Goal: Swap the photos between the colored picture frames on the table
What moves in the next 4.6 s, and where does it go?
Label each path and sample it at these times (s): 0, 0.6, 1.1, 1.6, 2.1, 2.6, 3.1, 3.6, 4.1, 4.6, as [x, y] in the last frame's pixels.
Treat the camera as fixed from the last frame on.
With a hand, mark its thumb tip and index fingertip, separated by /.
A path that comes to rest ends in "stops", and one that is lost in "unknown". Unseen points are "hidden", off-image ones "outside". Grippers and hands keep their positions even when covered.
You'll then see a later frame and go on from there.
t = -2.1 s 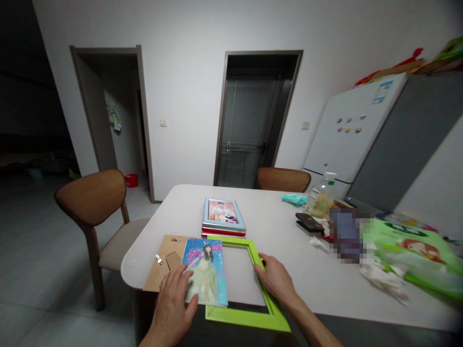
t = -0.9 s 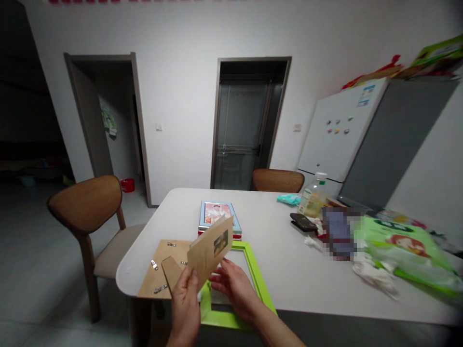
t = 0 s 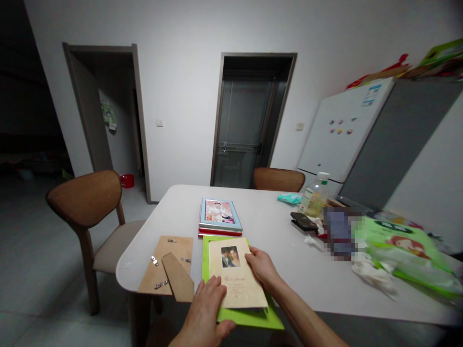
brown backing board with stand: [168, 265] [168, 265] [168, 263] [219, 276] [233, 275] [234, 274] [234, 275] [233, 276] [232, 277] [231, 273]
left hand: [227, 326]/[228, 290] [217, 328]/[224, 291] [152, 291]/[158, 272] [211, 312]/[215, 284] [229, 310]/[228, 297] [229, 335]/[225, 301] [228, 331]/[225, 288] [227, 331]/[225, 297] [227, 331]/[224, 301] [229, 331]/[225, 301]
right hand: [245, 258]/[236, 247] [243, 259]/[245, 256] [172, 295]/[175, 273] [247, 307]/[231, 279] [251, 303]/[240, 287] [251, 268]/[246, 270] [253, 271]/[249, 273] [246, 284]/[237, 282] [240, 313]/[230, 306] [214, 272]/[214, 280]

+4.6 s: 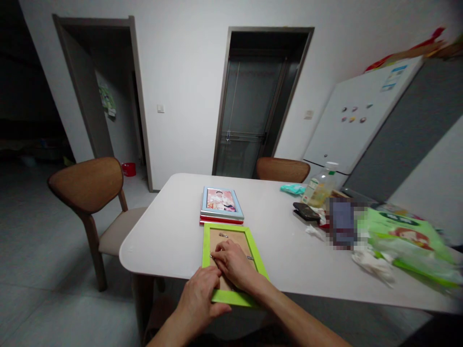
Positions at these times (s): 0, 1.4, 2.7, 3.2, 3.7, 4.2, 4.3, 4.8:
lime green picture frame: [234, 261] [235, 263] [288, 249] stops
light blue picture frame: [221, 201] [221, 201] [221, 201] [221, 200] [220, 219] [233, 262] [230, 266] [223, 264]
pink photo of person in white: [221, 200] [221, 200] [221, 200] [221, 199] [220, 218] hidden hidden hidden
brown backing board with stand: hidden hidden hidden hidden hidden [233, 260] [230, 264] [223, 262]
left hand: [228, 312]/[224, 285] [245, 306]/[250, 286] [276, 279]/[273, 260] [225, 235]/[220, 229] [214, 227]/[213, 224] [248, 305]/[261, 285] [247, 305]/[261, 291] [245, 303]/[253, 291]
right hand: [215, 258]/[214, 266] [255, 240]/[251, 243] [306, 243]/[299, 240] [227, 215]/[228, 208] [220, 241]/[218, 229] [262, 246]/[250, 236] [256, 252]/[245, 241] [246, 260]/[242, 245]

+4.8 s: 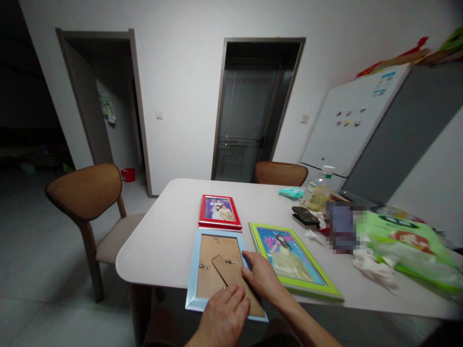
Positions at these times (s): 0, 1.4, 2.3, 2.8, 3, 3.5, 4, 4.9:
light blue picture frame: [222, 271] [221, 270] [221, 270] [222, 269] [221, 271] [225, 270] [225, 271] [229, 263]
pink photo of person in white: hidden hidden hidden hidden hidden [224, 267] [224, 267] [210, 241]
brown backing board with stand: [221, 269] [220, 268] [220, 268] [221, 262] [218, 260] [166, 256] [169, 258] [159, 257]
left hand: [244, 312]/[252, 300] [215, 318]/[215, 298] [216, 319]/[215, 298] [214, 315]/[214, 281] [206, 283]/[202, 259] [159, 262]/[158, 250] [170, 261]/[170, 247] [207, 268]/[210, 246]
right hand: [246, 266]/[241, 251] [202, 263]/[202, 262] [228, 277]/[226, 273] [233, 277]/[228, 261] [230, 274]/[225, 259] [244, 264]/[242, 250] [244, 266]/[236, 265] [246, 250]/[248, 232]

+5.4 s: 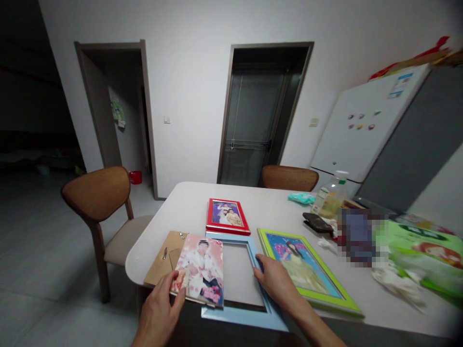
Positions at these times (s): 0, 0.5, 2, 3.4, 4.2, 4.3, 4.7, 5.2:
pink photo of person in white: [200, 269] [201, 267] [241, 274] [235, 270] [235, 270] hidden hidden hidden
brown backing board with stand: [167, 259] [167, 259] [167, 259] [172, 259] [226, 272] [234, 276] [239, 274] [238, 273]
left hand: [181, 287]/[180, 274] [188, 298]/[192, 275] [224, 308]/[226, 283] [176, 292]/[184, 269] [200, 302]/[212, 271] [208, 306]/[219, 276] [229, 330]/[230, 296] [228, 327]/[228, 304]

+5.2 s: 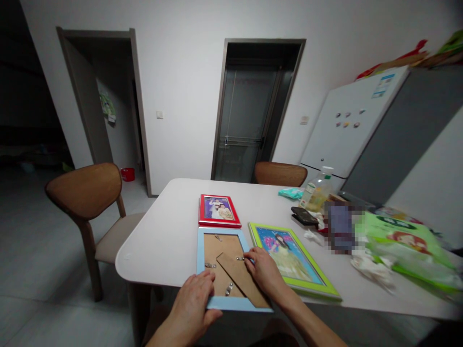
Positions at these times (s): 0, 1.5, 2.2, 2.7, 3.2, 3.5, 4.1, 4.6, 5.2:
light blue picture frame: [226, 266] [225, 267] [224, 267] [224, 269] [225, 269] [225, 270] [234, 246] [283, 246] [293, 253]
pink photo of person in white: hidden hidden hidden hidden hidden hidden hidden [283, 244] [295, 252]
brown backing board with stand: [226, 265] [225, 265] [224, 265] [225, 266] [227, 268] [225, 268] [231, 244] hidden hidden
left hand: [217, 317]/[218, 295] [214, 316]/[217, 294] [214, 316]/[216, 293] [214, 317]/[215, 289] [213, 318]/[216, 286] [212, 321]/[214, 283] [229, 286]/[231, 271] [265, 270]/[257, 243] [237, 266]/[233, 248]
right hand: [247, 259]/[241, 259] [238, 314]/[226, 298] [224, 291]/[218, 288] [207, 267]/[206, 273] [219, 237]/[221, 241] [217, 235]/[220, 238] [245, 248]/[237, 248] [298, 242]/[296, 234] [258, 232]/[255, 223]

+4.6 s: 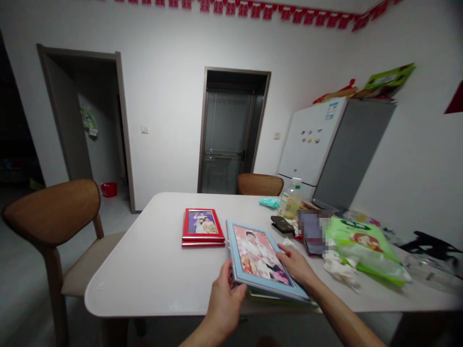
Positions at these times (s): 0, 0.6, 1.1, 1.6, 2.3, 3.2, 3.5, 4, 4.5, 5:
light blue picture frame: [260, 257] [271, 263] [267, 265] stops
pink photo of person in white: [260, 255] [272, 262] [267, 264] stops
red frame with purple photo: [202, 223] [202, 223] [200, 233] [189, 250] [198, 286] stops
left hand: [244, 285]/[237, 257] [220, 284]/[216, 264] [190, 257]/[188, 255] [193, 271]/[191, 255] [215, 325]/[220, 318] outside/[191, 309] outside/[191, 315] [191, 345]/[191, 321] outside/[190, 321] outside/[191, 316]
right hand: [276, 252]/[274, 243] [240, 245]/[237, 236] [202, 253]/[198, 248] [209, 245]/[206, 231] [224, 280]/[217, 262] [217, 272]/[212, 269] [206, 315]/[196, 313] [188, 280]/[185, 281] [196, 258]/[196, 257] [201, 275]/[201, 265]

